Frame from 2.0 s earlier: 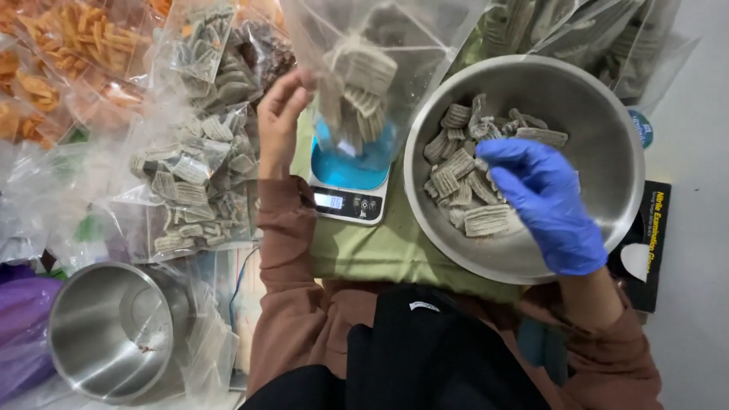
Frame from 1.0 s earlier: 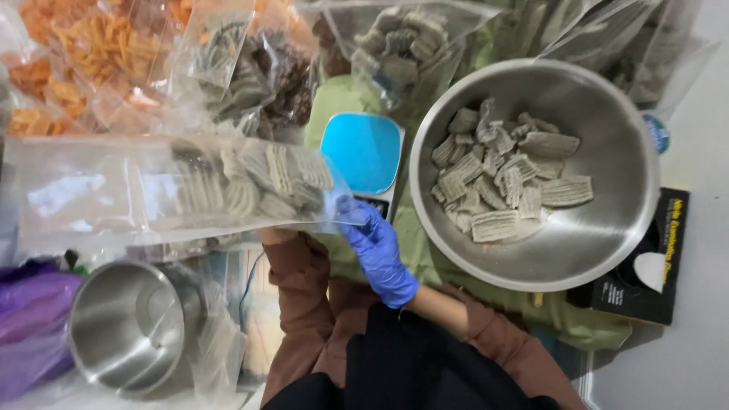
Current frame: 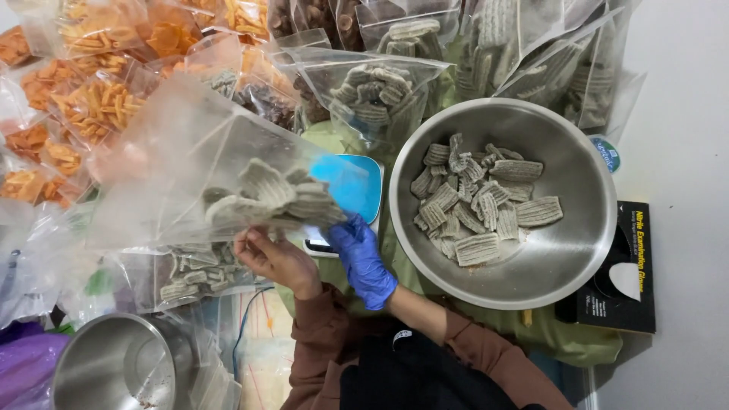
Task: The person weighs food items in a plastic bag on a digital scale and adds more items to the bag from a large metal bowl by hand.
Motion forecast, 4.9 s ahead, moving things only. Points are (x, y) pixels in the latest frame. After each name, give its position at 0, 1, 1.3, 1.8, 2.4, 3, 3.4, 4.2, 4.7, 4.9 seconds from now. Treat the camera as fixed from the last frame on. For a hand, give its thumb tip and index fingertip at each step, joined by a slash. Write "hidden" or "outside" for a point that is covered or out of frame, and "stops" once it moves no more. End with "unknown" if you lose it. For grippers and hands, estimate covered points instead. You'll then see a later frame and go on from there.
clear zip bag of gray crackers: (222, 177) (230, 159) (227, 145) (235, 194) (314, 160) (314, 160) (314, 160) (334, 167) (318, 162) (329, 151)
left hand: (247, 234)/(245, 232) (253, 218)/(242, 220) (245, 217)/(241, 215) (250, 200)/(248, 194) (266, 185)/(268, 175) (236, 198)/(244, 174) (251, 204)/(248, 169) (285, 197)/(287, 190) (310, 216)/(266, 180) (362, 232)/(277, 181)
right hand: (323, 223)/(336, 210) (338, 222)/(344, 218) (330, 220)/(337, 213) (340, 234)/(341, 226) (363, 228)/(384, 193) (367, 229)/(388, 194) (357, 231)/(383, 191) (380, 222)/(382, 208) (374, 215)/(375, 199) (377, 221)/(378, 205)

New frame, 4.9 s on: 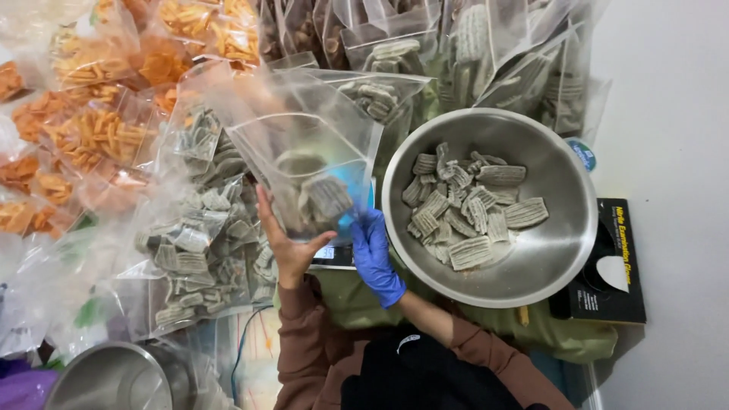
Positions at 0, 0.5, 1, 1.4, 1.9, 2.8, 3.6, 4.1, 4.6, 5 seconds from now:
clear zip bag of gray crackers: (305, 159) (378, 160) (435, 195) (391, 189) (415, 184) (387, 174) (388, 169) (387, 173) stops
gray ridged cracker: (501, 174) (501, 174) (501, 174) (501, 174) (501, 174) (501, 174) (516, 182) (502, 174) (408, 141) (401, 165)
left hand: (341, 234)/(256, 188) (388, 226)/(307, 156) (412, 246)/(385, 150) (295, 183)/(301, 177) (319, 159)/(322, 161) (299, 179)/(302, 182) (293, 177)/(300, 179) (295, 181)/(301, 184) (290, 177)/(298, 181) (289, 175)/(299, 180)
right hand: (356, 223)/(356, 208) (385, 215)/(362, 205) (522, 211)/(506, 188) (441, 236)/(425, 201) (419, 220)/(416, 185) (519, 137)/(510, 124) (517, 190)/(517, 178) (536, 169)/(529, 148) (439, 186)/(407, 162) (405, 183)/(388, 164)

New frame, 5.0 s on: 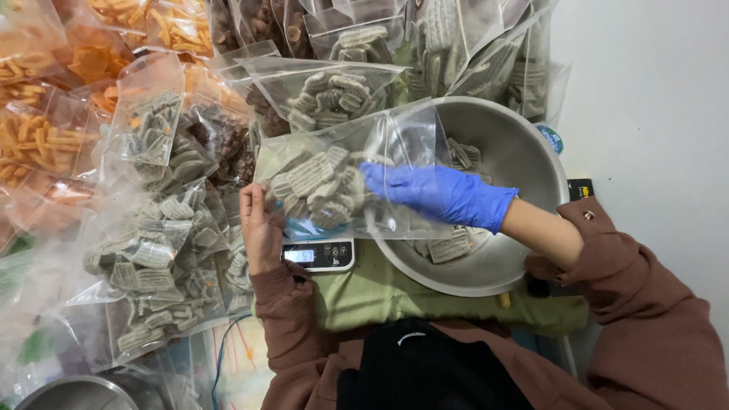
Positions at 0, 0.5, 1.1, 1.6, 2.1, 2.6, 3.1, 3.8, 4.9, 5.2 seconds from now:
gray ridged cracker: (369, 166) (382, 179) (382, 179) (382, 179) (382, 179) (382, 179) (382, 179) (382, 179) hidden hidden
bunch of gray ridged crackers: hidden hidden hidden hidden hidden hidden (474, 196) (491, 155) (392, 150) (394, 143)
right hand: (376, 189)/(357, 170) (483, 145)/(468, 135) (489, 174)/(482, 158) (484, 210)/(475, 179) (486, 242)/(458, 168) (481, 230)/(457, 179) (473, 201)/(468, 191) (493, 159)/(492, 152) (396, 160)/(401, 137) (400, 148)/(405, 132)

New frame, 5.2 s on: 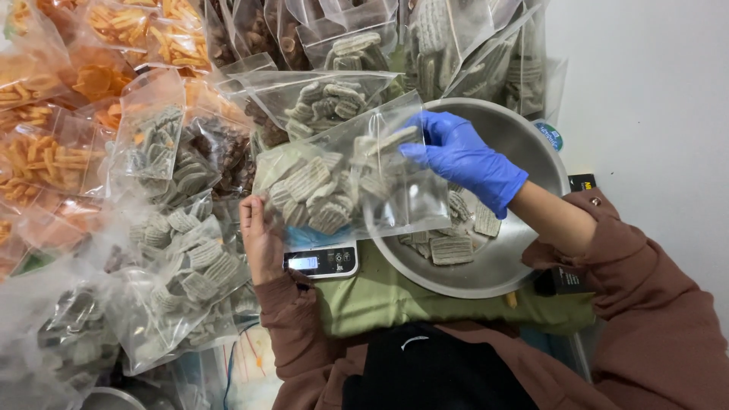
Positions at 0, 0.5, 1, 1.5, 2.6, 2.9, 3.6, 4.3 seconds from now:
bunch of gray ridged crackers: (385, 148) (388, 157) (387, 198) (375, 212) (377, 193) (377, 193) (377, 193) hidden
small bunch of gray ridged crackers: hidden hidden hidden hidden (452, 156) (459, 161) (493, 136) (378, 161)
right hand: (388, 155)/(392, 139) (402, 164)/(398, 142) (402, 208)/(386, 192) (391, 229)/(375, 207) (458, 170)/(458, 141) (459, 178)/(467, 153) (504, 155)/(499, 122) (392, 181)/(383, 136)

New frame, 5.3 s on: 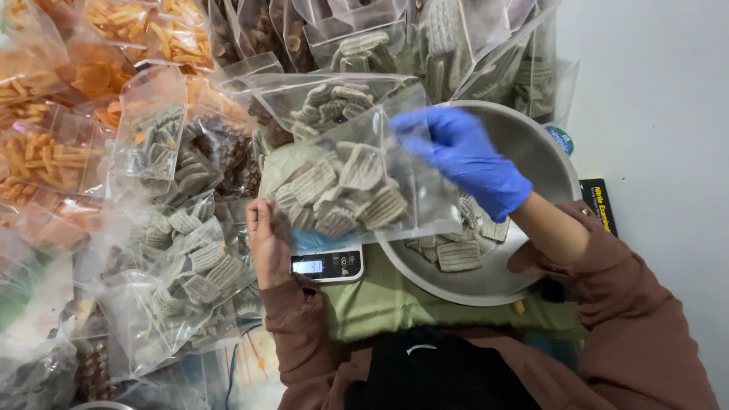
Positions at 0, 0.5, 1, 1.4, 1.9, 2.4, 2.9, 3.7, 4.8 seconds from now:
clear zip bag of gray crackers: (355, 177) (320, 141) (293, 165) (277, 191) (277, 193) (277, 193) (279, 189) (298, 210) (287, 182)
left hand: (259, 203)/(267, 203) (246, 204)/(255, 206) (239, 206)/(235, 199) (240, 214)/(239, 200) (231, 216)/(221, 204) (230, 216)/(221, 200) (274, 229)/(258, 228) (233, 234)/(241, 224) (244, 210)/(244, 204)
right hand: (405, 143)/(393, 121) (378, 199)/(392, 141) (367, 165)/(367, 154) (351, 178)/(346, 166) (355, 184)/(353, 144) (359, 185)/(357, 147) (287, 155)/(272, 160) (358, 201)/(320, 183) (375, 212)/(363, 147)

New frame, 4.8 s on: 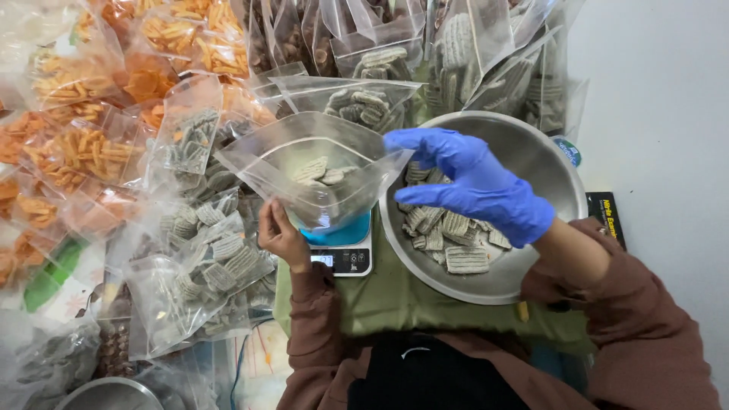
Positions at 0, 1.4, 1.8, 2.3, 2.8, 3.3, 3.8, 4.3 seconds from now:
clear zip bag of gray crackers: (319, 173) (301, 182) (330, 199) (353, 208) (515, 214) (526, 214) stops
left hand: (275, 203)/(275, 198) (262, 229)/(250, 211) (307, 226)/(289, 203) (321, 236)/(320, 226) (447, 228)/(451, 220) (448, 195)/(450, 220) (451, 207)/(441, 218) (464, 231)/(462, 208)
right hand: (397, 200)/(389, 143) (368, 192)/(359, 144) (366, 200)/(356, 178) (394, 211)/(391, 201) (540, 250)/(558, 243) (517, 277)/(524, 271) (500, 287)/(503, 279) (511, 269)/(525, 254)

